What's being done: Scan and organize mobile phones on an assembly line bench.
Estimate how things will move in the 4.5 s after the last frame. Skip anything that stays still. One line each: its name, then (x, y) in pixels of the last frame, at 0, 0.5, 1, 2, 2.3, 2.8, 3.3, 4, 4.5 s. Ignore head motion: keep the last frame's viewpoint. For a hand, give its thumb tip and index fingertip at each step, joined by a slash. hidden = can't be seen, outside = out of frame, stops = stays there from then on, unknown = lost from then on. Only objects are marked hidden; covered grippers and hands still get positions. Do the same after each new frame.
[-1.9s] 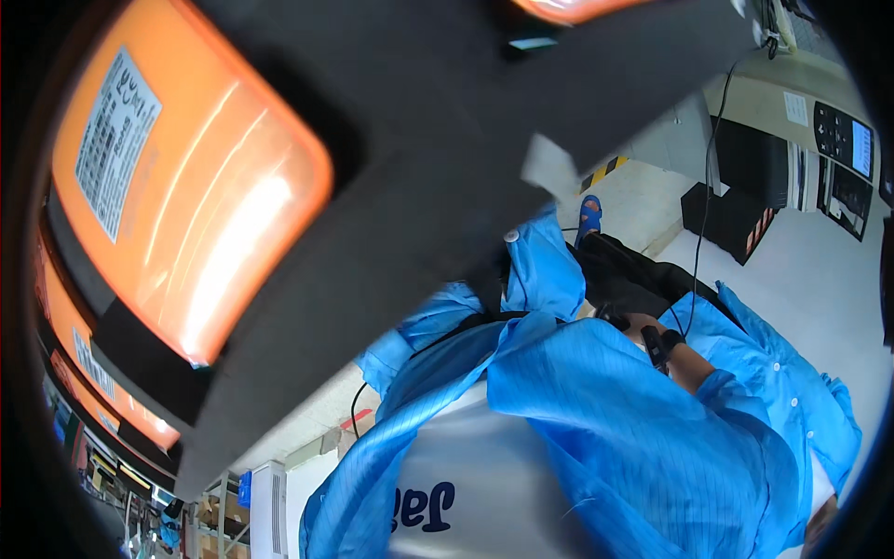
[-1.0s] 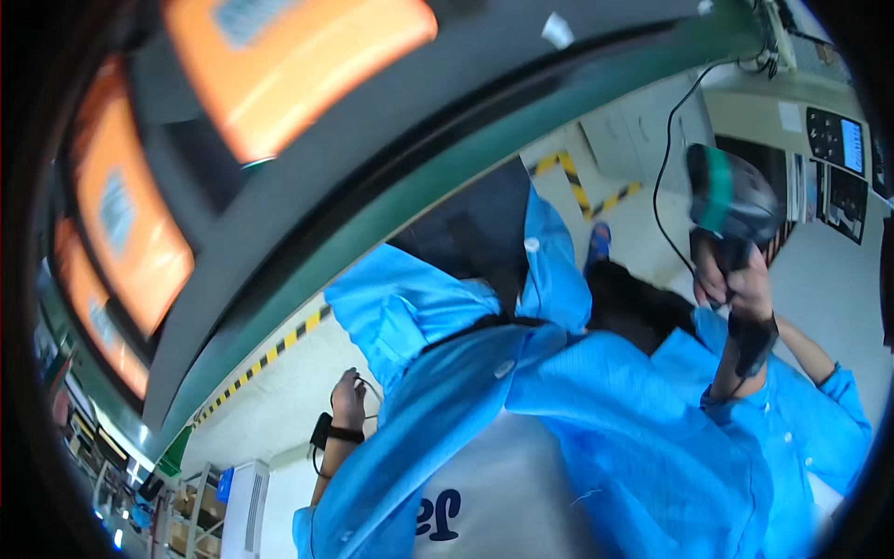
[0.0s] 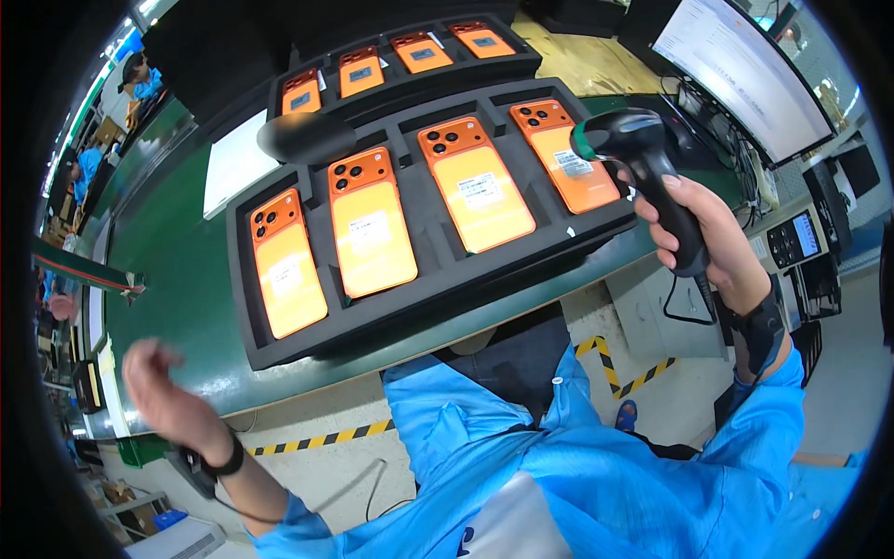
black handheld barcode scanner: (650, 168) (693, 154) (627, 146) (629, 157) stops
left hand: (156, 364)/(162, 346) (547, 206)/(565, 169) (584, 210)/(591, 172) (604, 231)/(617, 199) (606, 231)/(617, 197) (606, 234)/(616, 198) (606, 232)/(617, 199) (607, 232)/(621, 197) (610, 222)/(627, 188)
right hand: (672, 176)/(644, 189) (671, 183)/(654, 178) (629, 163)/(620, 170) (647, 162)/(634, 154) (647, 161)/(636, 153) (653, 164)/(645, 155) (651, 165)/(644, 157) (663, 159)/(662, 148) (642, 181)/(645, 159)

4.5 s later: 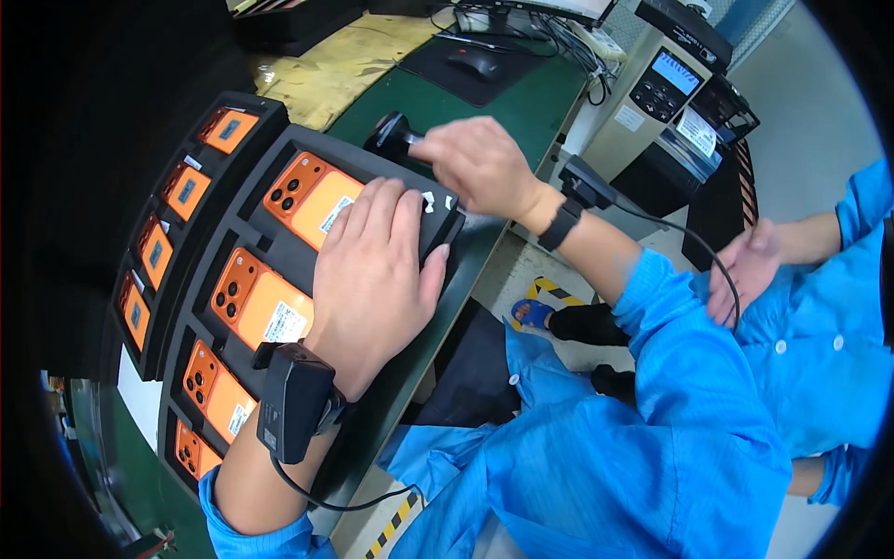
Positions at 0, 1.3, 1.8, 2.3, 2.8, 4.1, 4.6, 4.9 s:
black handheld barcode scanner: (402, 140) (402, 140) (402, 140) (402, 140) (402, 140) (325, 332) (464, 98) (443, 124)
white printed label: (696, 133) (696, 133) (696, 133) (705, 136) (627, 121) (337, 193) stops
left hand: (424, 248)/(414, 200) (597, 359)/(617, 311) (388, 230)/(381, 193) (388, 231)/(385, 203) (382, 209)/(362, 187) (265, 277)/(270, 250) (291, 309)/(298, 276) (294, 314)/(297, 278)
right hand: (444, 158)/(428, 135) (453, 325)/(444, 327) (677, 139)/(665, 132) (676, 133)/(668, 134) (627, 146)/(610, 152) (347, 311)/(345, 348) (464, 104)/(466, 119) (472, 104)/(443, 133)

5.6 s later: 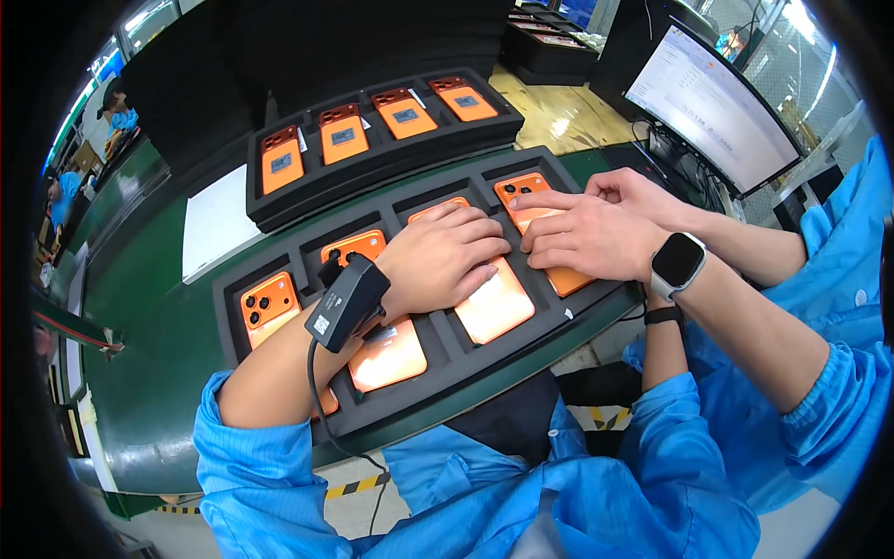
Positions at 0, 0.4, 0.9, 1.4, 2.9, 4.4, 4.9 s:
black handheld barcode scanner: (615, 216) (615, 216) (615, 216) (615, 216) (615, 216) (603, 207) (430, 354)
white printed label: hidden hidden hidden hidden (762, 314) (458, 214) (458, 214)
left hand: (490, 271)/(503, 245) (493, 269)/(503, 245) (492, 269)/(501, 246) (491, 268)/(503, 245) (484, 279)/(499, 261) (381, 205)/(379, 189) (390, 206)/(389, 181)
right hand: (558, 257)/(542, 256) (597, 281)/(582, 271) (679, 259)/(620, 289) (576, 260)/(559, 250) (750, 317)/(743, 320) (607, 218)/(601, 227) (501, 323)/(439, 349)

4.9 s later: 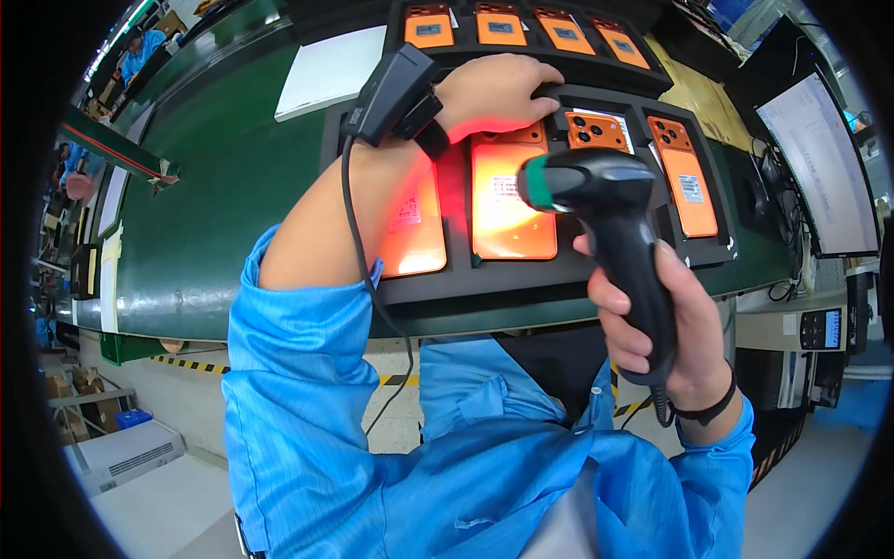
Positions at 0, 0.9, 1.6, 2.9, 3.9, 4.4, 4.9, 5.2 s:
black handheld barcode scanner: (615, 231) (734, 231) stops
orange phone: (511, 193) (511, 193) (511, 193) (511, 193) (511, 193) (499, 204) (502, 168) (519, 162)
white printed label: hidden hidden hidden (818, 377) (818, 377) (806, 378) (779, 202) (560, 130)
left hand: (552, 99)/(553, 77) (559, 166)/(556, 157) (552, 161)/(543, 159) (530, 190)/(528, 185) (533, 190)/(526, 183) (537, 187)/(529, 180) (526, 189)/(517, 179) (523, 201)/(539, 179)
right hand: (671, 234)/(592, 240) (736, 229)/(722, 227) (755, 257)/(748, 246) (756, 256)/(748, 247) (792, 360)/(789, 355) (788, 367)/(781, 367) (768, 245)/(758, 248) (554, 135)/(569, 167)

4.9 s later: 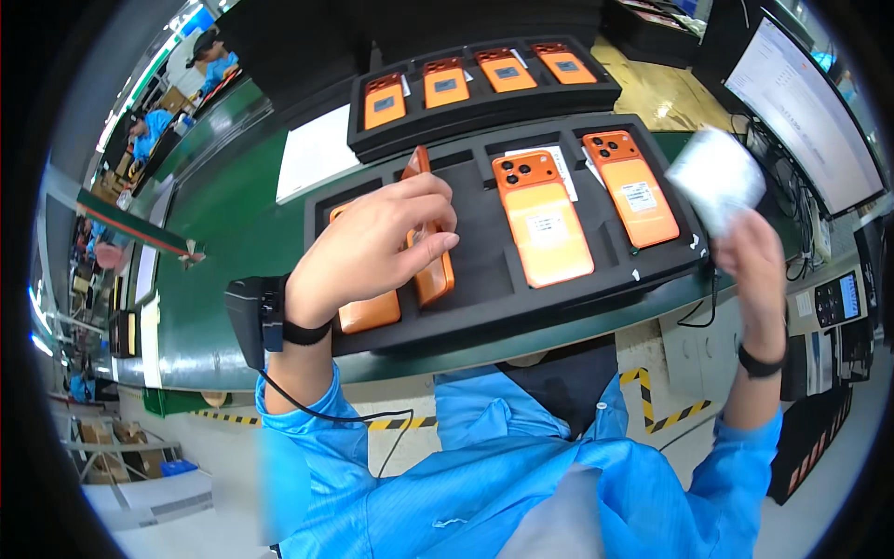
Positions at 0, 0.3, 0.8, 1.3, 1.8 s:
black handheld barcode scanner: (718, 226) (718, 226) (709, 215) (739, 237) (431, 301)
white printed label: (717, 179) (470, 185) (476, 194) stops
left hand: (447, 245)/(441, 237) (449, 254)/(458, 233) (435, 274)/(449, 248) (319, 210)/(330, 198) (336, 214)/(356, 206)
right hand: (737, 227)/(729, 233) (484, 185)/(509, 208) (714, 192)/(716, 187) (753, 223)/(730, 221) (476, 271)/(421, 315)

